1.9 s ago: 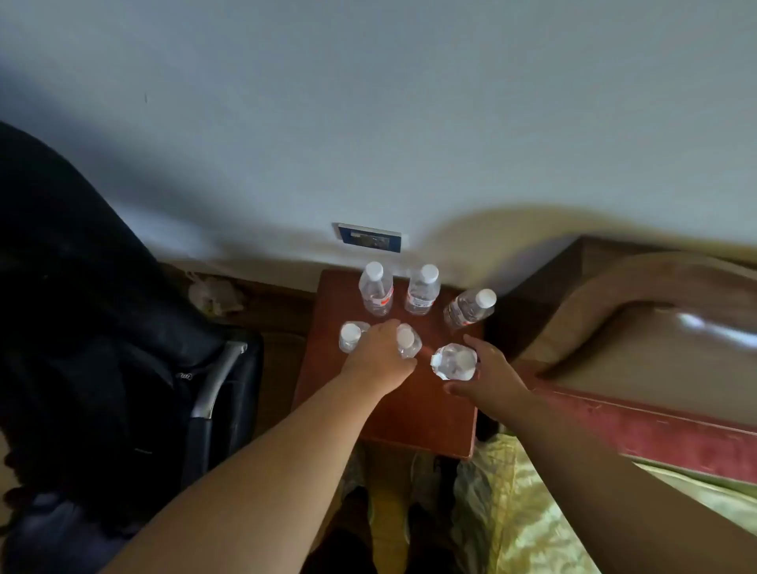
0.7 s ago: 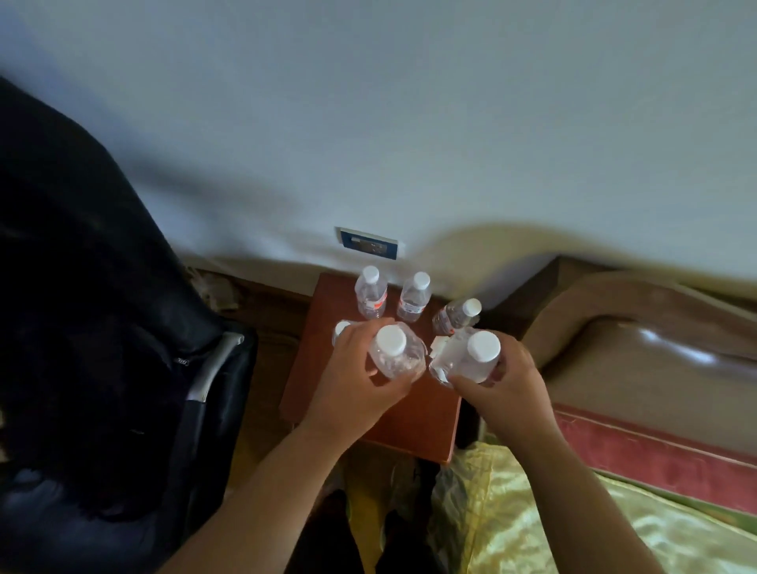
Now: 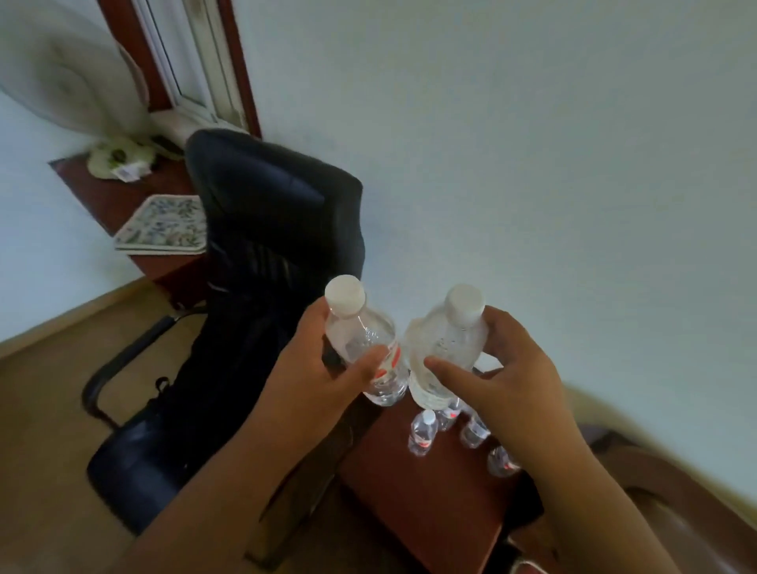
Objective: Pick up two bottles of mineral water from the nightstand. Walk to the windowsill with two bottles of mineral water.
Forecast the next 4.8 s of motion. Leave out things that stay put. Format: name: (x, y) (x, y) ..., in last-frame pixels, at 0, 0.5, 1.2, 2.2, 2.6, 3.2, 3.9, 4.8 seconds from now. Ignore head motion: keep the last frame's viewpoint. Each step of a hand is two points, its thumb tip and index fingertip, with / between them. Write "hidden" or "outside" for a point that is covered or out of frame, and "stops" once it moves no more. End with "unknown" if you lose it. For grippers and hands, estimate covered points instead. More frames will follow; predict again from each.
clear water bottle with white cap: (365, 343) outside hidden hidden hidden hidden hidden hidden
clear water bottle with torn label: (445, 347) (90, 373) outside hidden hidden hidden hidden hidden
left hand: (387, 356)/(355, 297) (21, 410)/outside unknown
right hand: (430, 370)/(465, 310) (65, 402)/(116, 313) outside unknown

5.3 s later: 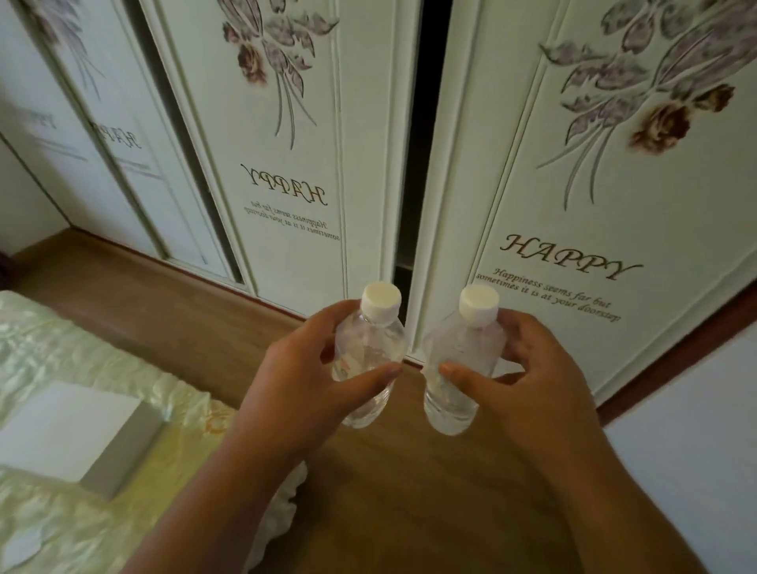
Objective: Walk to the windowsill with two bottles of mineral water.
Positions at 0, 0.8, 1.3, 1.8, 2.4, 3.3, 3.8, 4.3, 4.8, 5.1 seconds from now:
clear water bottle with white cap: (369, 355) (339, 229) (264, 191) (227, 152) (220, 142) (77, 140) (24, 107) (14, 95) outside outside
clear water bottle with torn label: (464, 359) (397, 227) (311, 190) (263, 143) (246, 130) (121, 129) (62, 102) (41, 83) (10, 78) outside
left hand: (400, 382)/(366, 301) (358, 238)/(335, 203) (283, 195)/(257, 171) (249, 152)/(210, 137) (241, 138)/(197, 132) (97, 137)/(57, 128) (45, 107)/(2, 94) (32, 93)/outside outside outside
right hand: (452, 372)/(489, 307) (389, 234)/(404, 201) (304, 195)/(314, 170) (261, 145)/(255, 127) (248, 132)/(237, 119) (119, 131)/(115, 116) (60, 102)/(54, 91) (39, 84)/(32, 74) (6, 79)/(6, 70) outside

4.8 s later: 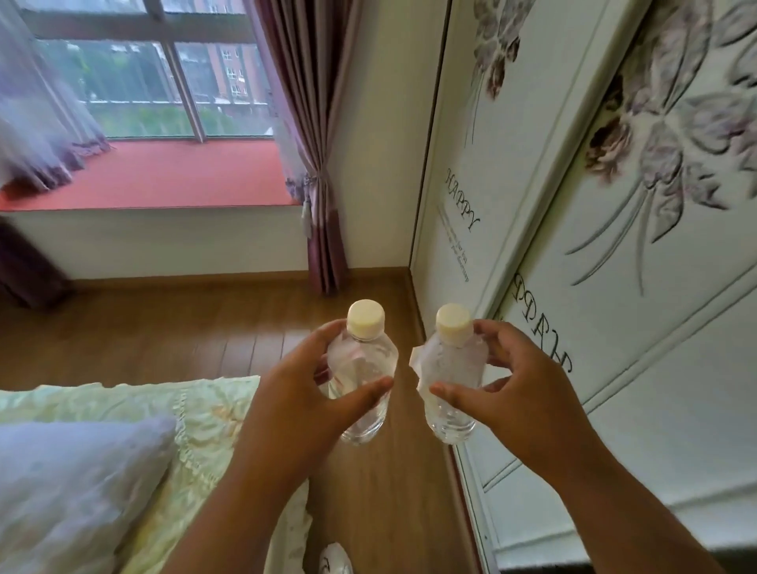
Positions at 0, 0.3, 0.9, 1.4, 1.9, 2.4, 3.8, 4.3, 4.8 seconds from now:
clear water bottle with white cap: (362, 372) (339, 279) (294, 206) (297, 166) (277, 119) (226, 120) (119, 97) (36, 109) outside
clear water bottle with torn label: (452, 374) (410, 288) (354, 204) (335, 150) (314, 115) (255, 110) (143, 86) (66, 101) outside
left hand: (394, 398)/(360, 323) (360, 300)/(338, 242) (315, 215)/(289, 181) (317, 170)/(286, 146) (292, 124)/(271, 103) (239, 118)/(218, 109) (133, 96)/(103, 89) (53, 106)/(16, 102) outside
right hand: (440, 397)/(461, 324) (392, 305)/(424, 256) (348, 208)/(361, 182) (330, 156)/(332, 132) (307, 116)/(317, 101) (250, 114)/(256, 98) (145, 90)/(134, 78) (67, 105)/(54, 90) outside

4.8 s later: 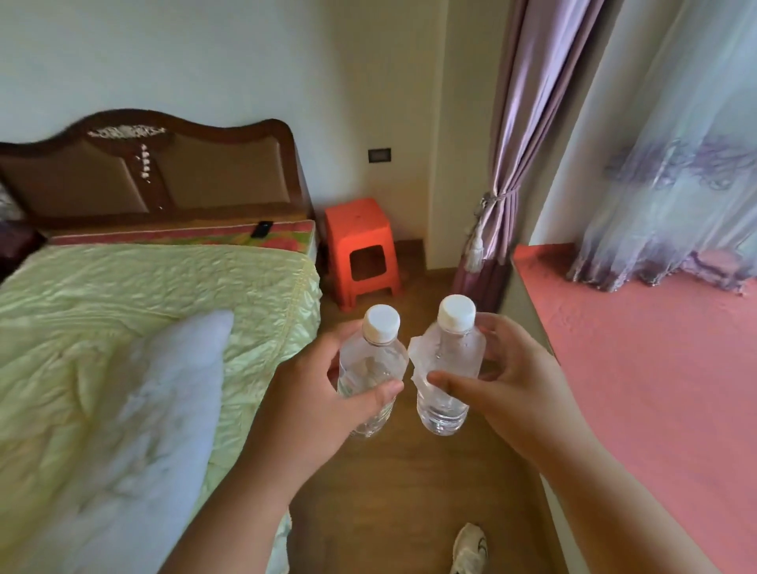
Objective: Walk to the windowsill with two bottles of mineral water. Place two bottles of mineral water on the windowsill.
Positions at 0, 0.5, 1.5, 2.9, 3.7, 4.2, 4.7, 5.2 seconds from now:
clear water bottle with white cap: (373, 370) (448, 263) (507, 173) (710, 174) (718, 203) (719, 236) (710, 260) (699, 271)
clear water bottle with torn label: (448, 365) (525, 257) (551, 181) outside (747, 210) (743, 245) (733, 269) (726, 275)
left hand: (403, 391)/(369, 322) (473, 269)/(442, 231) (516, 183)/(517, 159) (710, 183)/(738, 166) (713, 208)/(745, 200) (716, 241)/(729, 236) (708, 262)/(722, 260) (699, 272)/(709, 271)
right hand: (428, 385)/(462, 315) (511, 271)/(531, 223) (540, 197)/(569, 180) (735, 215)/outside (727, 220)/outside (728, 257)/(749, 256) (723, 279)/(738, 277) (717, 284)/(731, 283)

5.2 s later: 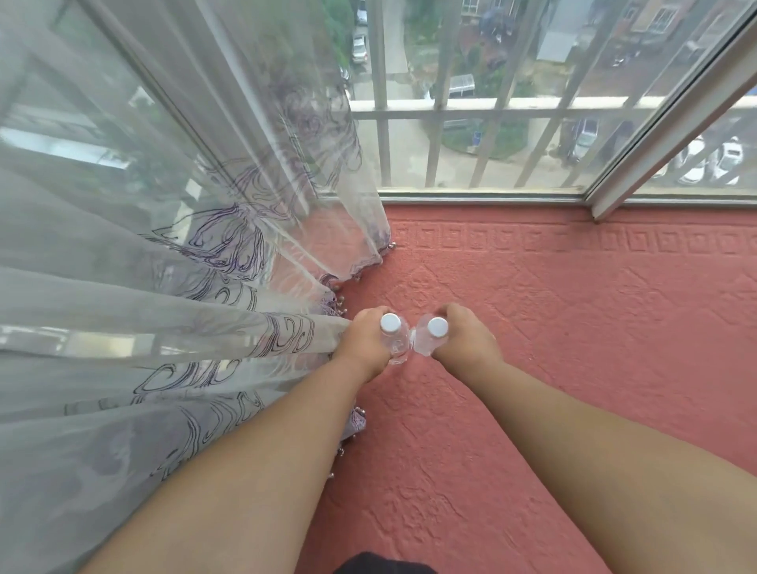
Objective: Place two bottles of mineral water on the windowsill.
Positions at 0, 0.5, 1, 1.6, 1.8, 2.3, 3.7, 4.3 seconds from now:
clear water bottle with torn label: (431, 335) (432, 334) (424, 370) stops
left hand: (400, 344)/(400, 326) (392, 343)/(393, 311) (399, 356)/(374, 304) outside/(396, 425) outside/(437, 549) unknown
right hand: (435, 344)/(434, 321) (440, 346)/(434, 319) (445, 343)/(455, 304) (559, 544)/(606, 405) outside/(695, 538) unknown

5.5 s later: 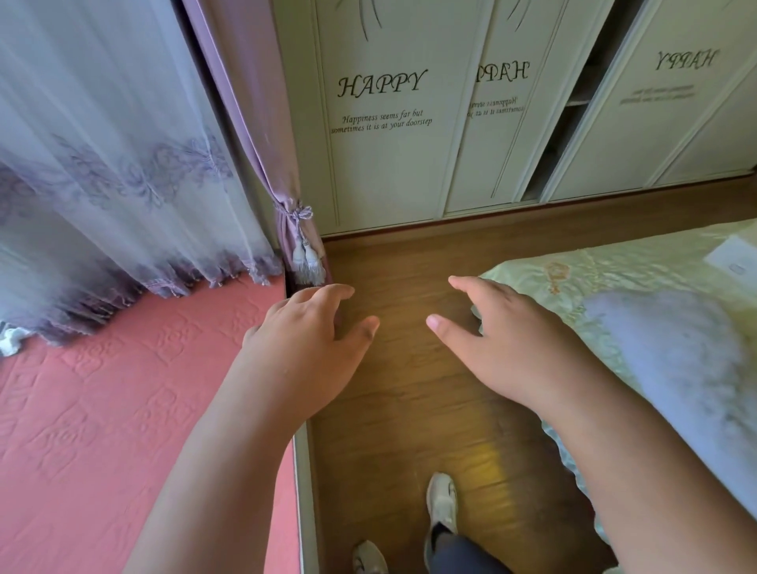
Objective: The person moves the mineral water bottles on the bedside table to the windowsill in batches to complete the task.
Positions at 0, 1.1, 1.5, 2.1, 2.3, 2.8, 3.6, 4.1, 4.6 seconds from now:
left hand: (376, 311)/(352, 280) (429, 168)/(402, 150) (443, 144)/(420, 134) (386, 88)/(377, 82) (384, 87)/(377, 83) (418, 49)/(408, 44) (472, 29)/(463, 25) (477, 5)/(474, 3) (481, 13)/(483, 13)
right hand: (435, 312)/(451, 270) (474, 163)/(479, 144) (480, 143)/(490, 129) (414, 92)/(430, 83) (412, 92)/(429, 85) (440, 52)/(452, 48) (493, 27)/(505, 26) (491, 10)/(511, 9) (492, 19)/(514, 25)

